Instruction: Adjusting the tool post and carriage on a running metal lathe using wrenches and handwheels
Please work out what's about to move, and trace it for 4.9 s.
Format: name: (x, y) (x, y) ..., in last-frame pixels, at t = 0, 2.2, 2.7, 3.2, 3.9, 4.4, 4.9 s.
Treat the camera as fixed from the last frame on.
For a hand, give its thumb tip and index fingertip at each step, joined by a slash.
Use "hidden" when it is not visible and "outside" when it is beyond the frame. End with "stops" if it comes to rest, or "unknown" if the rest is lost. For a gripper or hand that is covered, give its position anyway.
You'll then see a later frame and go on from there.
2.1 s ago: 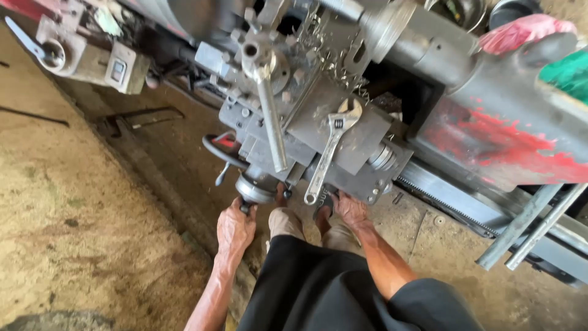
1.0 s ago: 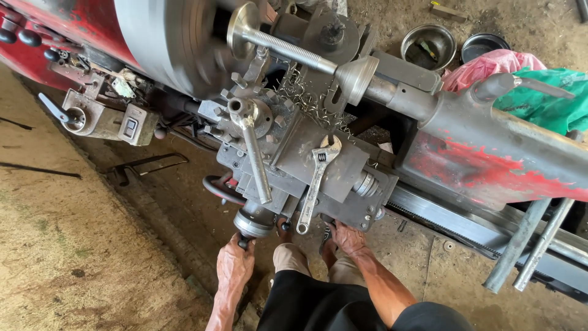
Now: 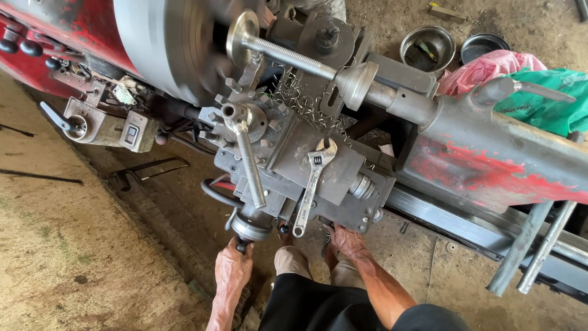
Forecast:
black power switch lever: (57, 118) (13, 104) hidden hidden (58, 119) stops
ball-knob carriage lever: (328, 226) (342, 238) (336, 234) stops
left hand: (250, 245)/(242, 242) (46, 108)/(40, 124) unknown
right hand: (325, 229)/(334, 225) (340, 239)/(349, 236) (385, 279)/(391, 280) outside outside outside outside

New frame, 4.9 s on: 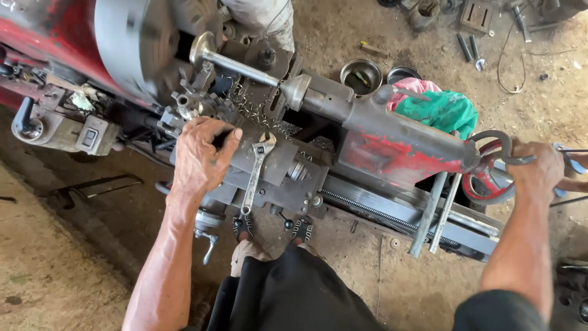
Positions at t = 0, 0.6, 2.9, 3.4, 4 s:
steel hex nut: hidden hidden (179, 93) (272, 87) (277, 83)
left hand: (238, 130)/(233, 137) (235, 128)/(234, 138) (181, 114)/(178, 95) (275, 87)/(266, 102) (282, 78)/(273, 93)
right hand: (516, 133)/(520, 163) (522, 126)/(534, 157) (476, 209)/(469, 209) (469, 202)/(469, 206) (524, 163)/(519, 165)

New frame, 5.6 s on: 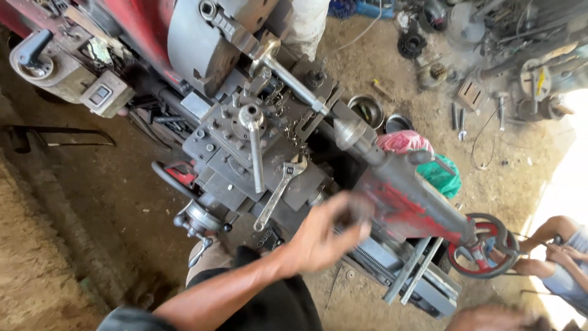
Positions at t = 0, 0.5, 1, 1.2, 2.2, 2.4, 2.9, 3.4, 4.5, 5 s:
left hand: (367, 222)/(369, 205) (303, 174)/(288, 180) (297, 164)/(282, 177) (293, 165)/(276, 177) (291, 165)/(276, 178) (294, 164)/(278, 180) (299, 165)/(282, 178) (299, 166)/(286, 176) (286, 159)/(269, 169) (285, 158)/(269, 169)
right hand: (533, 287)/(535, 277) (300, 121)/(324, 94) (302, 121)/(325, 102) (303, 112)/(324, 112) (294, 112)/(305, 101) (299, 111)/(315, 98) (304, 112)/(316, 96) (297, 104)/(313, 96) (304, 96)/(303, 98) (300, 102)/(301, 103)

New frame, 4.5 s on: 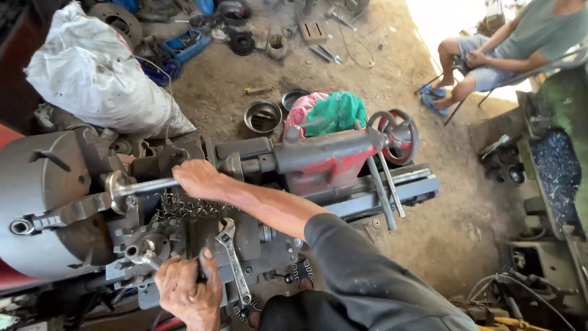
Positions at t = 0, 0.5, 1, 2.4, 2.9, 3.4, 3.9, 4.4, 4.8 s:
right hand: (183, 185)/(186, 185) (186, 190)/(188, 190) (187, 201)/(194, 192) (193, 197)/(195, 193) (195, 192)/(196, 191) (190, 181)/(193, 185) (196, 186)/(198, 178) (196, 199)/(201, 174) (191, 202)/(201, 181)

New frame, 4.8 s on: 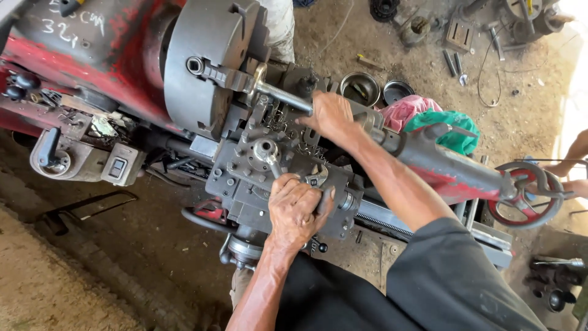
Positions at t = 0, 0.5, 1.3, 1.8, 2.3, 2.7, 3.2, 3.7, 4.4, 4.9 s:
silver adjustable wrench: (315, 179) (315, 179) (315, 179) (315, 179) (315, 179) (315, 179) (315, 179) (315, 179) (322, 201) (309, 129)
left hand: (327, 186)/(317, 201) (328, 188)/(317, 201) (327, 190)/(317, 202) (328, 189)/(316, 203) (327, 188)/(317, 203) (328, 188)/(318, 201) (328, 192)/(315, 206) (329, 193)/(315, 206) (329, 213)/(328, 220) (319, 150)/(318, 156)
right hand: (298, 128)/(316, 114) (297, 128)/(320, 111) (303, 126)/(317, 118) (305, 129)/(316, 122) (308, 125)/(315, 120) (300, 130)/(319, 107) (296, 129)/(317, 113) (299, 126)/(316, 112) (303, 114)/(314, 106) (311, 85)/(311, 107)

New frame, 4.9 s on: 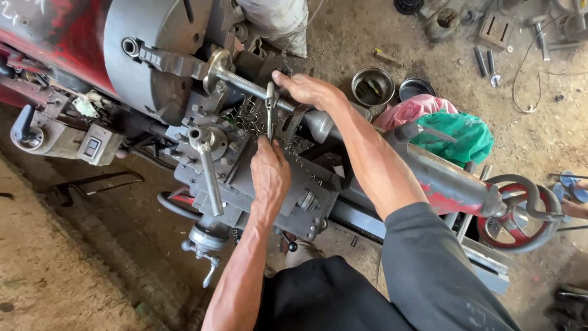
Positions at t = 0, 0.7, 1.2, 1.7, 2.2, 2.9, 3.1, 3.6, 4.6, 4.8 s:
silver adjustable wrench: (270, 121) (262, 120) (264, 117) (271, 162) (271, 163) (268, 114) (261, 111) (259, 119) (265, 122) (264, 113)
left hand: (275, 144)/(277, 150) (272, 143)/(275, 144) (275, 145)/(276, 147) (277, 183)/(276, 187) (275, 182)/(277, 187) (271, 136)/(277, 137) (273, 137)/(273, 139) (270, 142)/(273, 145) (281, 146)/(282, 145) (282, 138)/(280, 138)
right hand: (273, 74)/(280, 98) (266, 63)/(273, 97) (268, 54)/(280, 74) (260, 118)/(274, 98) (274, 80)/(289, 76) (263, 55)/(269, 79) (271, 49)/(271, 58) (262, 51)/(270, 63) (267, 69)/(278, 76) (256, 64)/(277, 75)

